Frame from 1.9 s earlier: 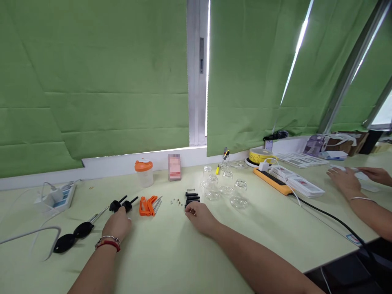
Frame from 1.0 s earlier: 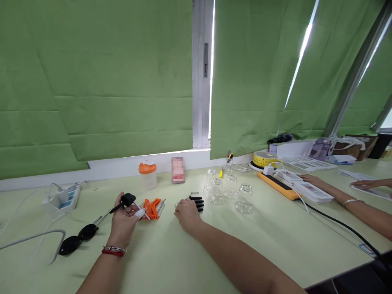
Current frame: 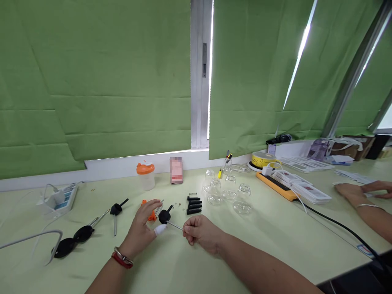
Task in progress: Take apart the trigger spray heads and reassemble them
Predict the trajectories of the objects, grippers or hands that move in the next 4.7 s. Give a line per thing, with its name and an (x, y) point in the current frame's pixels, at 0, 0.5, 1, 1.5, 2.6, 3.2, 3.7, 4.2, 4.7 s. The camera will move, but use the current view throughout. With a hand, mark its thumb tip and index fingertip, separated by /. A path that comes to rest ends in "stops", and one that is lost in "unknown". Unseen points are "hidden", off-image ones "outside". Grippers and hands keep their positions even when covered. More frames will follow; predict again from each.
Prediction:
black spray head with metal tube: (165, 216) (161, 225) stops
left hand: (164, 222)/(163, 206) (169, 225)/(171, 224) (170, 223)/(168, 230) stops
right hand: (182, 229)/(186, 234) (190, 217)/(192, 222) (193, 218)/(195, 217) (190, 218)/(192, 216) (191, 216)/(193, 217) (190, 212)/(194, 221) (190, 216)/(192, 217) (191, 212)/(193, 219) (190, 216)/(193, 220)

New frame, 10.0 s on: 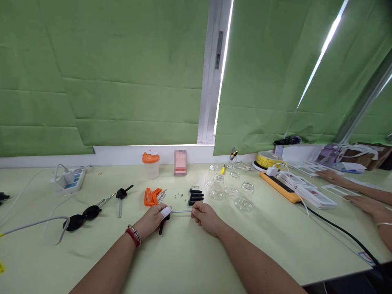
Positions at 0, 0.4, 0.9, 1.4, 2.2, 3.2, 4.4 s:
black spray head with metal tube: (165, 215) (165, 215) (129, 195) (100, 212) (102, 210) stops
black spray head with metal tube: (121, 194) (121, 194) (121, 194) (121, 194) (123, 199) (132, 216) (146, 222)
left hand: (172, 208)/(168, 217) (174, 212)/(172, 217) (137, 193)/(132, 192) (112, 204)/(105, 205) (136, 205)/(139, 208) (133, 224)/(139, 221) (153, 223)/(154, 222)
right hand: (192, 211)/(194, 214) (192, 211)/(194, 214) (192, 209)/(193, 215) (192, 209)/(193, 215) (192, 210)/(193, 216) (188, 211)/(189, 215) (183, 235)/(178, 238)

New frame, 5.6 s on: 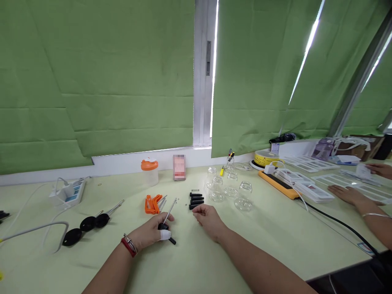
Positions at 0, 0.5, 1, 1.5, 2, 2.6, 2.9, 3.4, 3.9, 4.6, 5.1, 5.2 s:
left hand: (168, 235)/(173, 224) (173, 230)/(179, 226) (174, 230)/(179, 227) (176, 230)/(180, 229) (176, 229)/(177, 221) (176, 228)/(178, 228) stops
right hand: (194, 213)/(193, 212) (192, 216)/(191, 214) (191, 217)/(190, 216) (193, 217)/(191, 217) (193, 216)/(192, 219) (193, 218)/(192, 220) stops

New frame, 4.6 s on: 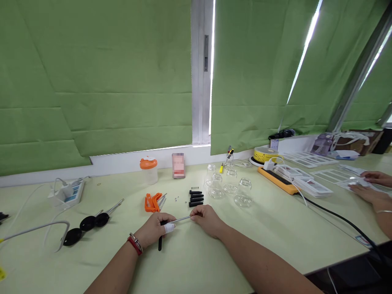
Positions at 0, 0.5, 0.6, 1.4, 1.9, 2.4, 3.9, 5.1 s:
left hand: (176, 225)/(178, 225) (176, 226)/(178, 226) (176, 225)/(178, 226) (177, 226)/(178, 226) (176, 227)/(178, 226) (176, 227)/(178, 226) (171, 233)/(174, 228) (171, 234)/(174, 228)

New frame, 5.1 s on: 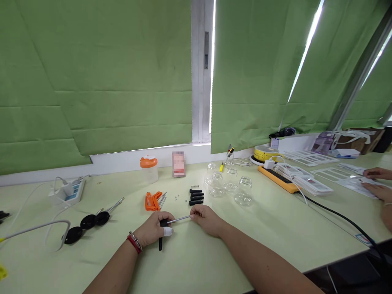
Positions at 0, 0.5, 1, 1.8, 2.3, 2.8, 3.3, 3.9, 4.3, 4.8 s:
black spray head with metal tube: (164, 224) (164, 224) (164, 223) (164, 223) (164, 223) (127, 207) (122, 216) stops
left hand: (171, 232)/(174, 227) (171, 232)/(174, 226) (171, 232)/(174, 227) (172, 232)/(174, 226) (172, 230)/(175, 227) (134, 202)/(132, 199) (130, 213)/(130, 210) (133, 210)/(130, 205) (150, 208)/(153, 198) (168, 220)/(173, 215)
right hand: (192, 216)/(193, 219) (192, 215)/(193, 217) (192, 214)/(195, 219) (192, 216)/(194, 221) (192, 216)/(192, 221) (191, 214)/(193, 220) (191, 215)/(194, 222) (191, 215)/(193, 221) (198, 210)/(193, 209) (200, 211)/(193, 210)

